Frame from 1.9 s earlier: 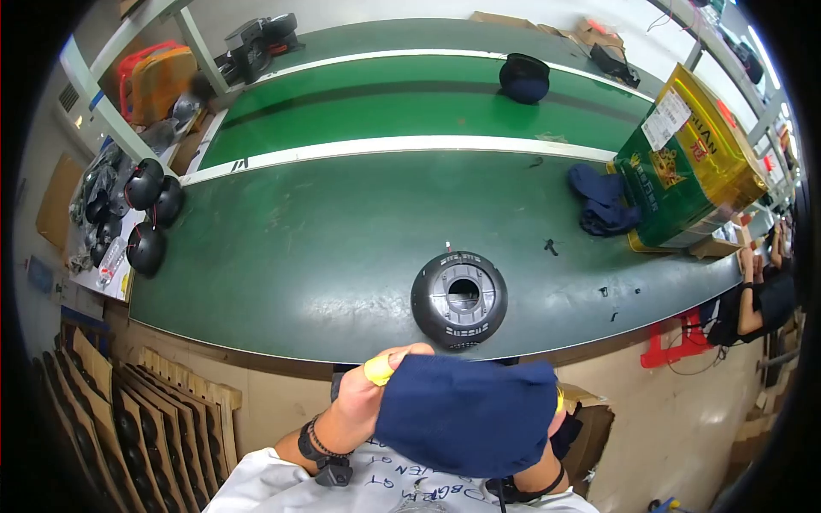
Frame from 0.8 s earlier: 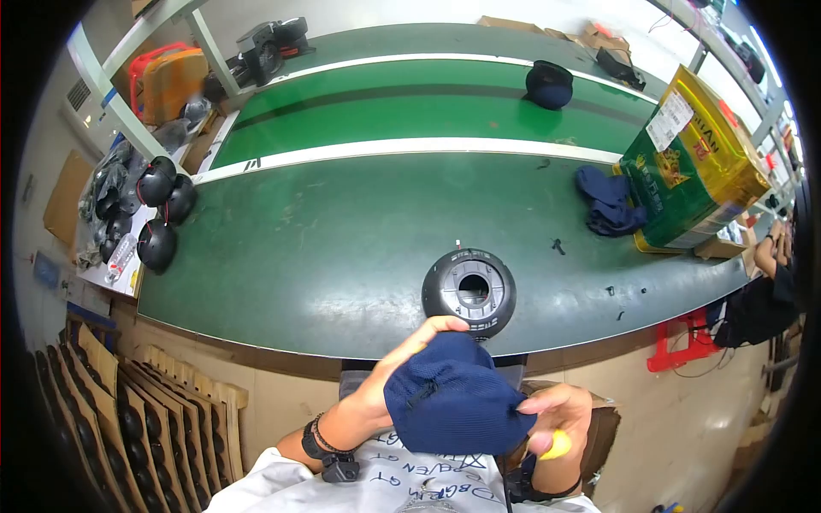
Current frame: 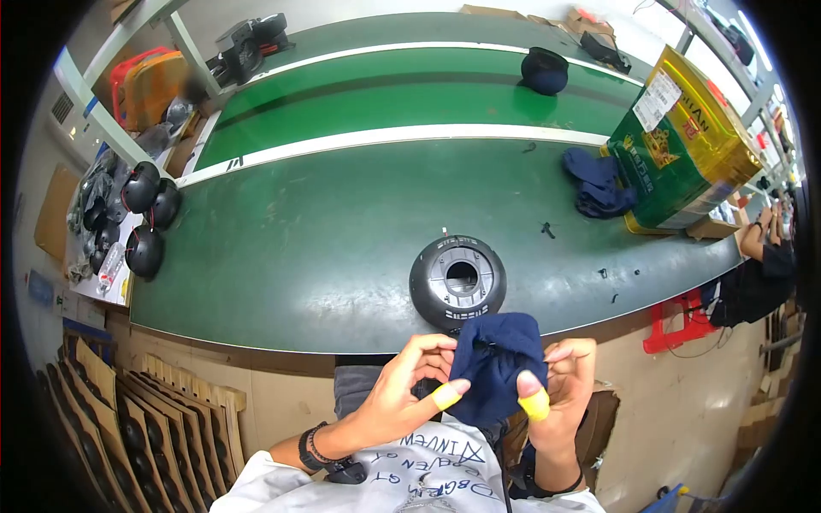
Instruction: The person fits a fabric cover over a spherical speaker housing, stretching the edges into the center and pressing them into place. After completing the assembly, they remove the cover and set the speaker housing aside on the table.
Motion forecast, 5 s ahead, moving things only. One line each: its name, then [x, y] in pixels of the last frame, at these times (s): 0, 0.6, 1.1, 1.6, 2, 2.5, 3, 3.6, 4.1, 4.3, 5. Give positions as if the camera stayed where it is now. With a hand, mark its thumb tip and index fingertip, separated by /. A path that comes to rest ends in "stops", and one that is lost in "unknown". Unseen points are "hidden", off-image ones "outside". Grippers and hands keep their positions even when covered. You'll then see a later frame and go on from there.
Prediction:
navy fabric cover: [498, 366] [483, 363] [474, 382] [473, 421] [470, 440] [448, 419] [444, 398] [449, 392] [443, 403] [443, 394] [448, 391]
black spherical speaker housing: [458, 282] [458, 282] [458, 282] [462, 311] [451, 320] [451, 320] [451, 320] [453, 329] stops
left hand: [460, 391]/[452, 350] [432, 386]/[428, 378] [472, 424]/[480, 380] [458, 366]/[468, 279] [435, 437]/[473, 399] [411, 421]/[425, 411] [403, 413]/[412, 407] [415, 407]/[429, 395] [399, 423]/[409, 410] [390, 402]/[411, 392] [422, 388]/[414, 373]
right hand: [524, 373]/[557, 350] [531, 369]/[534, 357] [470, 425]/[487, 403] [512, 444]/[512, 429] [522, 467]/[513, 469] [489, 442]/[473, 425] [487, 417]/[484, 402] [482, 408]/[487, 394] [498, 426]/[491, 415] [482, 408]/[485, 397] [474, 381]/[491, 362]

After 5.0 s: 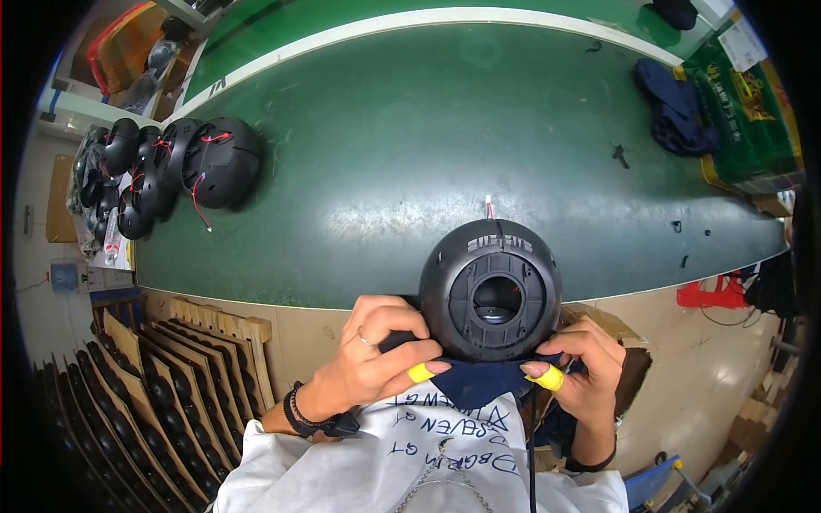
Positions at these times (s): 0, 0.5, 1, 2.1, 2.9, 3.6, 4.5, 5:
navy fabric cover: [480, 380] [487, 350] [500, 307] [502, 269] [498, 271] [499, 266] [494, 292] [501, 301]
black spherical speaker housing: [491, 290] [499, 270] [504, 240] [505, 227] [504, 240] [498, 264] [513, 248] [509, 270]
left hand: [447, 370]/[437, 352] [454, 326]/[432, 303] [439, 274]/[425, 269] [446, 220]/[433, 239] [446, 241]/[424, 248] [448, 227]/[440, 195] [461, 251]/[455, 213] [453, 267]/[443, 233]
right hand: [516, 368]/[541, 346] [522, 354]/[566, 317] [563, 301]/[577, 297] [566, 245]/[556, 264] [556, 239]/[560, 265] [635, 197]/[615, 218] [510, 303]/[557, 260] [544, 322]/[574, 288]

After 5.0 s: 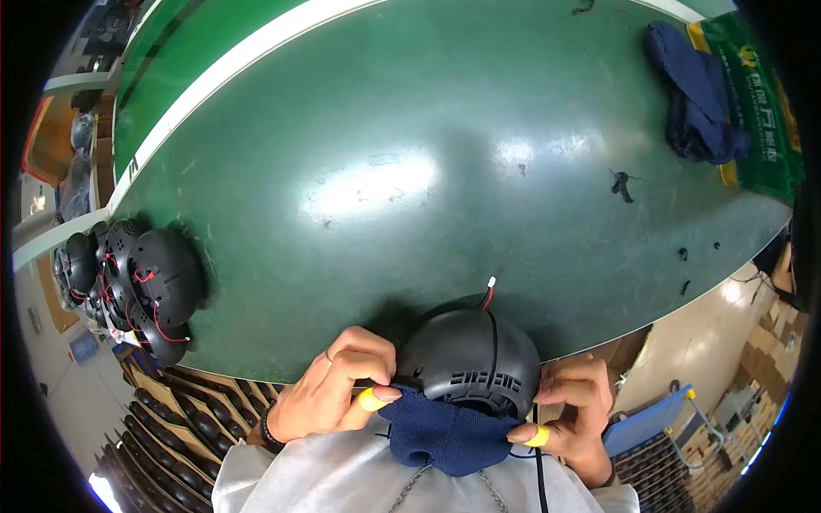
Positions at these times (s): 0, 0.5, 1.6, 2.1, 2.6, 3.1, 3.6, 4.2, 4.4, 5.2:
navy fabric cover: [452, 433] [462, 432] [473, 387] [475, 382] [508, 422] [525, 510] [510, 487] [475, 458] [479, 451] [458, 452]
black spherical speaker housing: [471, 364] [473, 361] [476, 384] [475, 383] [455, 488] [455, 488] [469, 408] [465, 392] stops
left hand: [405, 395]/[387, 373] [415, 398]/[405, 380] [413, 334]/[413, 322] [419, 328]/[418, 316] [426, 385]/[454, 334] [434, 498]/[370, 480] [481, 433]/[459, 428] [428, 491]/[453, 494] [410, 466]/[448, 467] [423, 455]/[420, 442]
right hand: [500, 433]/[537, 396] [516, 418]/[544, 396] [540, 359]/[555, 340] [555, 346]/[555, 329] [656, 387]/[664, 349] outside/[600, 498] [508, 510]/[509, 505] [522, 476]/[505, 473] [531, 457]/[515, 459] [513, 443]/[507, 440]

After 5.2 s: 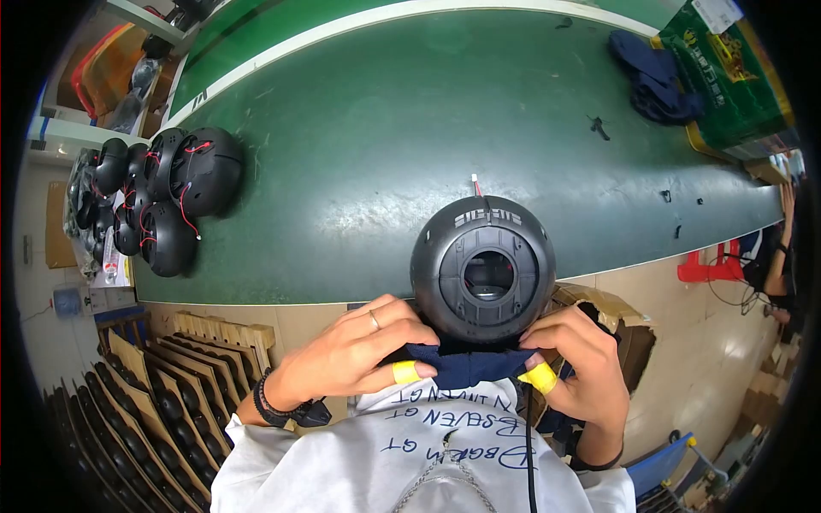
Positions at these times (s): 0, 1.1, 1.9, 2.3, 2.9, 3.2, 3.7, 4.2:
navy fabric cover: [472, 366] [484, 275] [479, 266] [480, 271] [482, 286] [486, 286] [458, 313] [459, 318]
black spherical speaker housing: [484, 269] [490, 235] [492, 240] [489, 243] [483, 295] [486, 300] [459, 315] [459, 315]
left hand: [429, 371]/[429, 342] [420, 236]/[411, 231] [436, 234]/[424, 224] [437, 241]/[422, 232] [441, 257]/[438, 246] [418, 248]/[412, 206] [442, 364]/[446, 325] [455, 356]/[419, 290]
right hand: [533, 364]/[529, 346] [559, 279]/[566, 271] [541, 278]/[563, 261] [535, 270]/[560, 256] [537, 258]/[543, 243] [573, 255]/[575, 234] [485, 336]/[508, 305] [459, 345]/[493, 283]

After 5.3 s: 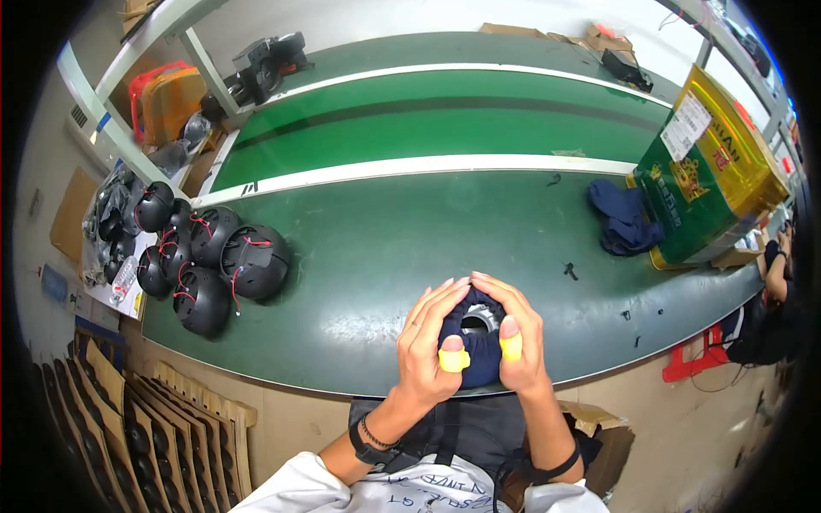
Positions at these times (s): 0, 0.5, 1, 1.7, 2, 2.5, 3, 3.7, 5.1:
navy fabric cover: [475, 337] [468, 353] [464, 329] [471, 346] [474, 346] [467, 339] [475, 343] stops
black spherical speaker housing: [475, 333] [468, 351] [463, 329] [471, 343] [474, 343] [467, 338] [475, 342] [477, 344] [480, 347]
left hand: [459, 334]/[460, 286] [429, 329]/[439, 293] [443, 335]/[452, 293] [455, 329]/[446, 288] [459, 333]/[446, 289] [459, 346]/[442, 304] [453, 316]/[481, 295] [444, 323]/[469, 297] [437, 325]/[446, 290]
right hand: [497, 320]/[484, 282] [513, 328]/[496, 284] [494, 311]/[474, 284] [531, 290]/[486, 278] [542, 309]/[502, 287] [527, 326]/[500, 283] [528, 333]/[512, 299] [533, 337]/[503, 304] [511, 344]/[523, 307]

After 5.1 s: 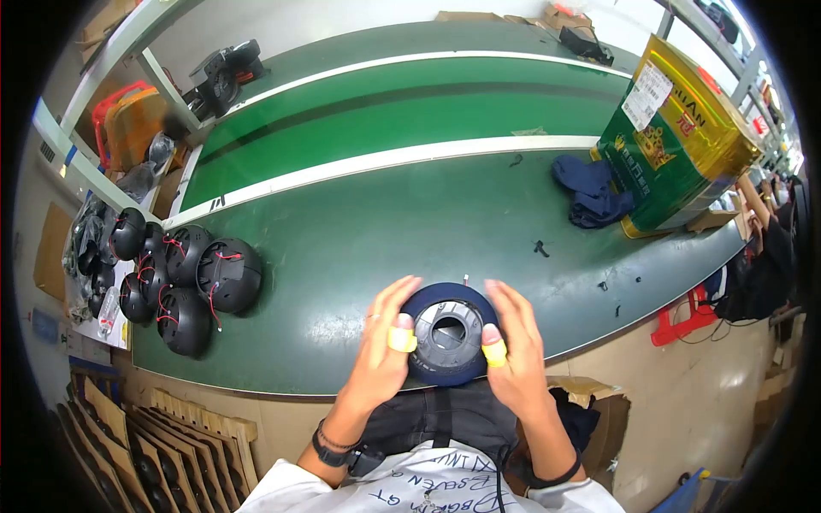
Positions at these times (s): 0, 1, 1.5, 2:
navy fabric cover: [448, 335] [446, 306] [433, 101] [395, 90]
black spherical speaker housing: [448, 335] [446, 308] [432, 103] [394, 87]
black spherical speaker housing: [230, 274] [230, 274] [220, 274] [368, 317]
left hand: [407, 317]/[414, 281] [410, 289]/[397, 297] [247, 285]/[178, 274] [328, 275]/[335, 257]
right hand: [484, 328]/[493, 290] [486, 285]/[507, 288] [453, 94]/[459, 103] [375, 368]/[345, 265]

